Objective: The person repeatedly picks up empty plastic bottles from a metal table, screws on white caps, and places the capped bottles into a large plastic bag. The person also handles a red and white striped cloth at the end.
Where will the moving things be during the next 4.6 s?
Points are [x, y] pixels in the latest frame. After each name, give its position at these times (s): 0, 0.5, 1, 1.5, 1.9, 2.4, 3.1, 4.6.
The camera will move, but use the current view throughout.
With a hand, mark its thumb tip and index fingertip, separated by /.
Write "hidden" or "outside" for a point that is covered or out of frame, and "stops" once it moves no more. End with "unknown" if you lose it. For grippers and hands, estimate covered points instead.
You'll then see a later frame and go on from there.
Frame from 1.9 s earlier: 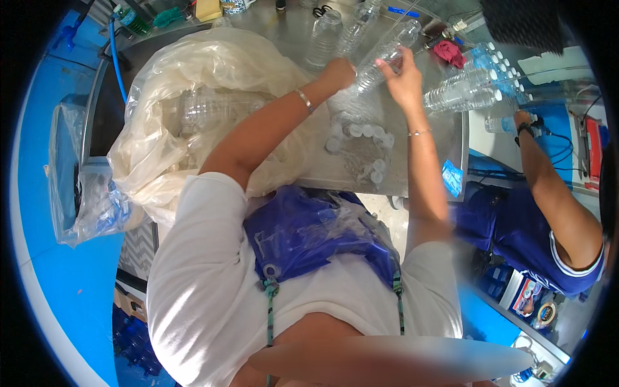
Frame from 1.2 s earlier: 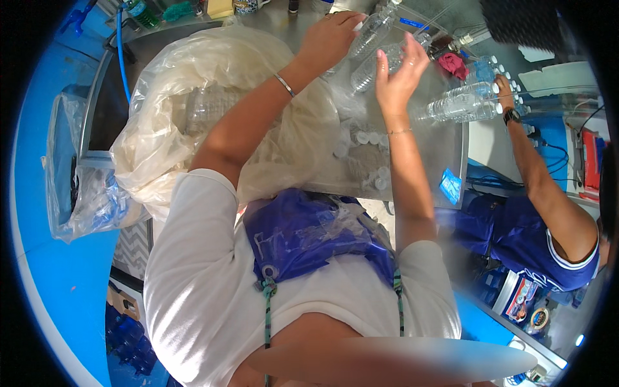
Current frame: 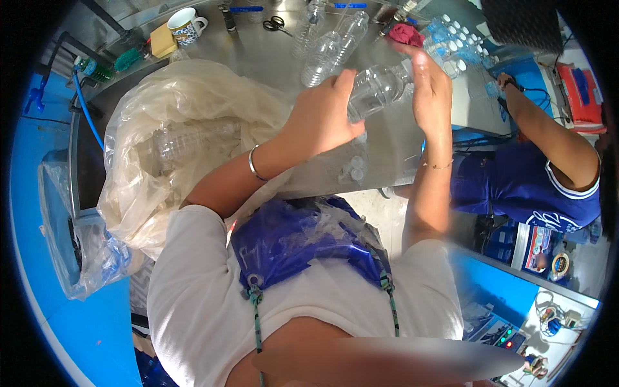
clear plastic bottle: [366, 95] [376, 128] [403, 154] [428, 119] [446, 97] [459, 94] stops
clear plastic bottle: hidden [426, 70] [426, 70] [426, 70] [429, 66] [429, 63] [413, 84] [432, 76]
white bottle cap: [410, 68] [418, 94] [446, 115] [457, 98] [462, 90] [466, 83] stops
left hand: [358, 118]/[351, 76] [380, 153]/[384, 122] [393, 161]/[410, 158] [411, 142]/[409, 104] [418, 88]/[406, 54] [412, 88]/[404, 65] [404, 102]/[397, 76] [432, 69]/[436, 43]
right hand: [414, 52]/[396, 52] [422, 80]/[407, 89] [460, 114]/[434, 99] [443, 100]/[444, 105] [456, 79]/[465, 81] [323, 141]/[323, 131] [406, 77]/[403, 71] [415, 70]/[434, 59]

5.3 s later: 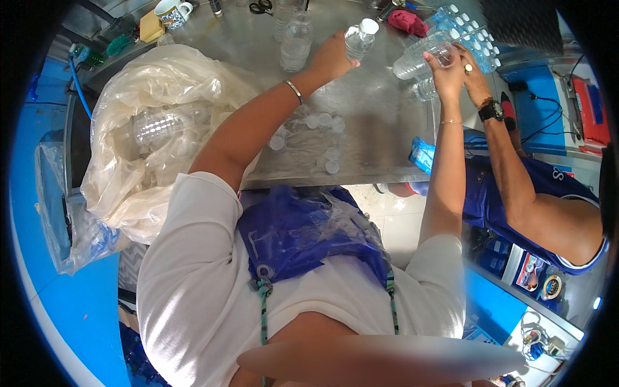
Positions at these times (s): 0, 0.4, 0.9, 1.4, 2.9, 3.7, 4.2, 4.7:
clear plastic bottle: [358, 43] [359, 43] [360, 43] [359, 45] [335, 120] [312, 162] [339, 130] [348, 116]
clear plastic bottle: [421, 59] [413, 57] [425, 83] [401, 92] hidden [394, 66] stops
white bottle cap: [368, 27] [373, 29] [373, 29] [374, 29] [400, 71] [419, 101] [400, 93] [409, 105]
left hand: [359, 65]/[346, 38] [358, 65]/[343, 38] [359, 65]/[344, 40] [360, 66]/[345, 42] [346, 157]/[351, 111] [300, 159]/[358, 176] [345, 153]/[341, 112] [344, 136]/[346, 95]
right hand: [423, 51]/[443, 46] [417, 48]/[439, 49] [411, 73]/[393, 78] [429, 66]/[428, 67] [408, 59]/[393, 65] [433, 105]/[404, 84] [410, 74]/[392, 80] [417, 84]/[410, 93]

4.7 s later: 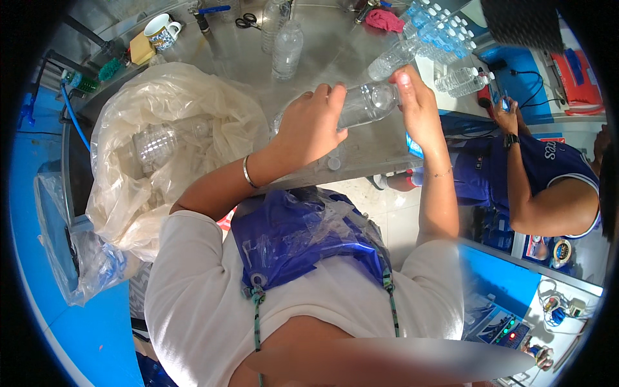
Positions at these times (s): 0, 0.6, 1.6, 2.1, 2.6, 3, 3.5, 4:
clear plastic bottle: [346, 108] [327, 140] [323, 121] [315, 120] [318, 109] [319, 111] [324, 122] [324, 112]
white bottle cap: [398, 94] [388, 84] [368, 74] [364, 69] [367, 66] [370, 67] [352, 70] [371, 64]
left hand: [343, 129]/[340, 91] [302, 134]/[358, 150] [329, 141]/[333, 119] [319, 136]/[333, 118] [331, 128]/[324, 101] [331, 131]/[323, 102] [335, 144]/[327, 113] [336, 133]/[325, 86]
right hand: [402, 73]/[397, 83] [395, 79]/[368, 73] [374, 80]/[354, 65] [366, 77]/[355, 60] [357, 70]/[366, 61] [357, 72]/[361, 65] [345, 73]/[344, 72] [370, 62]/[367, 66]

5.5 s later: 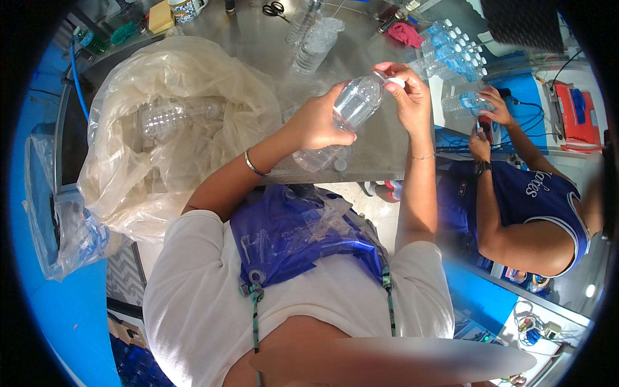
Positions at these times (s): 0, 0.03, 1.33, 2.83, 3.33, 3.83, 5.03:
clear plastic bottle: [343, 118] [341, 112] [335, 108] [338, 112] [325, 106] [330, 106] [343, 36]
white bottle cap: [395, 82] [393, 78] hidden [367, 120] [367, 120] [367, 120] hidden
left hand: [353, 138]/[349, 87] [353, 137]/[349, 85] [334, 124]/[347, 90] [335, 133]/[356, 102] [329, 125]/[344, 90] [330, 129]/[343, 85] [314, 64]/[295, 32]
right hand: [384, 80]/[385, 81] [382, 79]/[383, 80] [375, 76]/[368, 68] [377, 61]/[371, 42] [380, 84]/[364, 63] [370, 76]/[369, 72] [331, 53]/[355, 49]

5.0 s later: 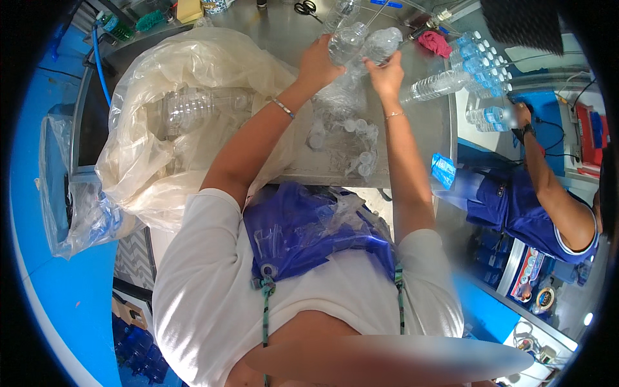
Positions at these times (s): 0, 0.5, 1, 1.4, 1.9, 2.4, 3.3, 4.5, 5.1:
clear plastic bottle: [346, 44] [353, 43] [352, 43] [352, 40] [320, 33] [332, 40] [351, 39] [320, 49] [312, 49]
white bottle cap: hidden hidden [359, 133] [356, 131] [340, 56] [352, 50] [409, 30] [416, 34] [416, 34]
white bottle cap: hidden hidden hidden hidden hidden hidden hidden [351, 52] [310, 19]
left hand: [345, 69]/[328, 35] [354, 67]/[340, 36] [354, 68]/[342, 37] [355, 65]/[342, 34] [335, 58]/[309, 28] [341, 64]/[319, 33] [354, 65]/[337, 35] [324, 72]/[304, 42] [323, 70]/[304, 44]
right hand: [363, 59]/[386, 57] [366, 112]/[362, 103] [366, 114]/[373, 101] [356, 136]/[353, 123] [342, 54]/[334, 49] [355, 49]/[345, 41] [406, 41]/[410, 29] [351, 49]/[342, 44] [314, 38]/[313, 18]

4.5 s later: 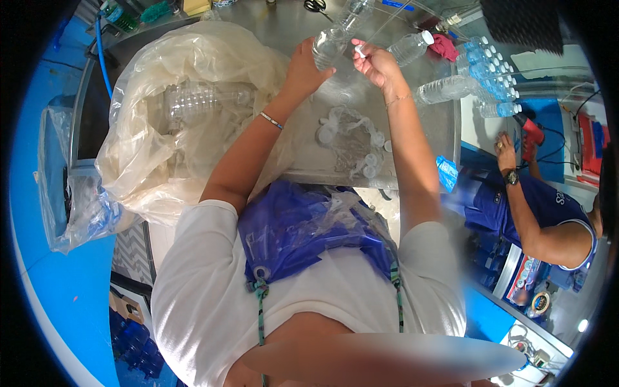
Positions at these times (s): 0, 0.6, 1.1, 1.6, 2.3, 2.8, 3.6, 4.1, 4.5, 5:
clear plastic bottle: [408, 49] [408, 49] [399, 62] [402, 53] stops
clear plastic bottle: [445, 90] [445, 90] [445, 90] [461, 88] [455, 87] [444, 102] [441, 91] stops
clear plastic bottle: [356, 12] [356, 12] [423, 54] [446, 75] [409, 89] stops
clear plastic bottle: [205, 100] [205, 100] [205, 100] [205, 100] [205, 100] [249, 86] [357, 39] [358, 37] [375, 33] [323, 107]
white bottle cap: [360, 51] [323, 17] [330, 20] stops
white bottle cap: [389, 146] [389, 146] [389, 146] [389, 146] [389, 146] [389, 146] [389, 146] [389, 146] [391, 147] [347, 57]
left hand: [333, 71]/[313, 39] [331, 68]/[313, 41] [317, 68]/[301, 46] [438, 93]/[426, 62] [352, 97]/[355, 81] [246, 121]/[243, 71] [364, 61]/[342, 35] [365, 52]/[345, 28] [376, 50]/[348, 21] [321, 77]/[334, 81]
right hand: [360, 48]/[350, 43] [325, 37]/[325, 16] [382, 74]/[402, 56] [447, 89]/[463, 75] [457, 83]/[473, 73] [445, 89]/[431, 86] [443, 84]/[461, 78] [418, 124]/[431, 118] [378, 147]/[381, 138] [345, 54]/[339, 47]

